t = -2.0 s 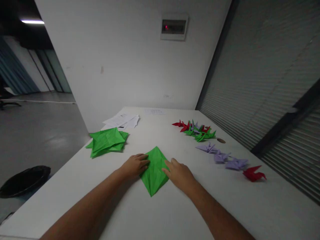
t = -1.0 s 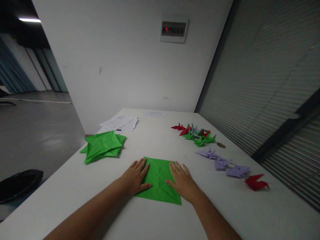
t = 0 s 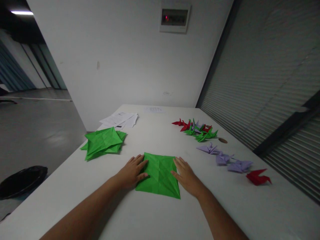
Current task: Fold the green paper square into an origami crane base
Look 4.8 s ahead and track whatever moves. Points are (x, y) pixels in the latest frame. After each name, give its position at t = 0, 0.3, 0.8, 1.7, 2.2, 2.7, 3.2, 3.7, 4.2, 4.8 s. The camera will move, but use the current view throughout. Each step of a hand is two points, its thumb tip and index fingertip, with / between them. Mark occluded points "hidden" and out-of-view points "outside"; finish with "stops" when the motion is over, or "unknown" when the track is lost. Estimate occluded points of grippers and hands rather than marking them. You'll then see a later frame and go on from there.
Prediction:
green paper square: (159, 173) (158, 174) (157, 174) (167, 159) (163, 177) (161, 177) (161, 173) (158, 170) (156, 168) (156, 168)
left hand: (147, 175)/(148, 161) (145, 160)/(146, 151) (145, 162)/(147, 154) (142, 152)/(147, 151) (141, 181)/(151, 182) (137, 179)/(150, 177) (137, 178)/(150, 174) (143, 165)/(140, 157) (140, 167)/(140, 157) (141, 163)/(139, 165)
right hand: (172, 172)/(173, 160) (173, 162)/(174, 154) (172, 167)/(169, 154) (167, 173)/(169, 181) (146, 201)/(153, 194) (172, 166)/(179, 172) (175, 172)/(181, 178) (171, 168)/(176, 172) stops

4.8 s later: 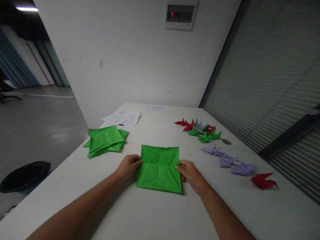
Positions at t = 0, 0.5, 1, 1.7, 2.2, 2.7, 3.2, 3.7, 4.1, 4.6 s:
green paper square: (159, 167) (160, 169) (160, 173) (157, 176) (158, 178) (155, 177) (157, 177) (157, 177) (161, 177) (161, 177)
left hand: (143, 162)/(142, 164) (144, 162)/(142, 163) (141, 163)/(142, 163) (143, 164)/(141, 164) (142, 166)/(146, 167) (142, 171)/(150, 170) (140, 170)/(143, 172) (138, 169)/(142, 170) (153, 183)/(160, 175) (154, 188)/(159, 166)
right hand: (173, 166)/(178, 170) (175, 167)/(175, 167) (178, 168)/(173, 166) (173, 172)/(171, 171) (175, 174)/(169, 175) (167, 177)/(154, 169) (178, 181)/(165, 172) (178, 177)/(170, 172) (177, 176)/(169, 175) (178, 175)/(170, 172)

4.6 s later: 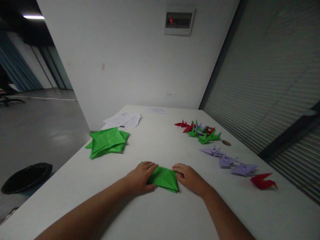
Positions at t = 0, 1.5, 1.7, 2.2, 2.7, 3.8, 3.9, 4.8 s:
green paper square: (161, 177) (162, 173) (161, 173) (154, 157) (157, 159) (155, 170) (155, 172) (157, 173)
left hand: (154, 188)/(160, 166) (150, 173)/(154, 169) (148, 167)/(151, 168) (142, 157)/(145, 161) (146, 159)/(149, 161) (139, 157)/(143, 157) (141, 158)/(143, 159) (149, 184)/(155, 176)
right hand: (178, 175)/(170, 172) (174, 169)/(173, 162) (175, 165)/(176, 159) (159, 179)/(165, 160) (154, 178)/(160, 163) (175, 172)/(166, 165) (175, 171)/(166, 165) (164, 189)/(158, 169)

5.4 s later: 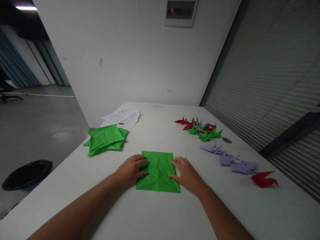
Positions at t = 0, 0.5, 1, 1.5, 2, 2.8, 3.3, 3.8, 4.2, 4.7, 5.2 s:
green paper square: (158, 171) (158, 171) (158, 170) (159, 169) (159, 164) (158, 165) (157, 167) (158, 169) (159, 169) (159, 178) (162, 179)
left hand: (146, 174)/(149, 162) (145, 174)/(146, 163) (144, 173)/(145, 160) (146, 170)/(146, 156) (144, 164)/(144, 158) (143, 161)/(144, 159) (143, 163)/(143, 161) (140, 161)/(143, 162) (140, 159)/(141, 161) (142, 166)/(143, 166) (151, 185)/(156, 174)
right hand: (171, 175)/(169, 162) (171, 173)/(170, 158) (171, 170)/(172, 157) (170, 168)/(170, 160) (173, 165)/(172, 159) (173, 164)/(171, 161) (173, 165)/(171, 163) (174, 164)/(173, 165) (178, 162)/(177, 165) (175, 168)/(174, 168) (174, 169)/(172, 165)

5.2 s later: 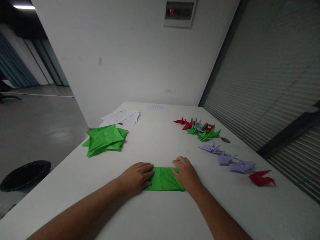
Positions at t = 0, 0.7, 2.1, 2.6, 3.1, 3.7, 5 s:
green paper square: (161, 179) (157, 175) (156, 170) (155, 170) (159, 172) (159, 163) (161, 173)
left hand: (150, 185)/(155, 174) (147, 180)/(151, 166) (143, 181)/(147, 160) (136, 170)/(146, 162) (136, 167)/(146, 165) (139, 159)/(144, 158) (145, 185)/(154, 176)
right hand: (173, 169)/(171, 165) (163, 189)/(161, 168) (172, 180)/(168, 163) (176, 180)/(167, 168) (177, 172)/(169, 164) (178, 169)/(170, 159) (182, 175)/(169, 164)

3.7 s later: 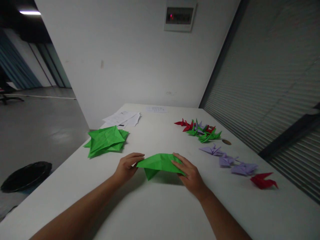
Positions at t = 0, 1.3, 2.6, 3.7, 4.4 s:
green paper square: (160, 164) (162, 174) (158, 174) (159, 172) (160, 169)
left hand: (140, 161)/(145, 159) (146, 187)/(155, 177) (144, 174)/(147, 170) (143, 180)/(145, 164) (138, 159)/(137, 164)
right hand: (179, 171)/(171, 161) (183, 176)/(170, 165) (174, 184)/(166, 170) (176, 171)/(170, 167) (177, 161)/(177, 157)

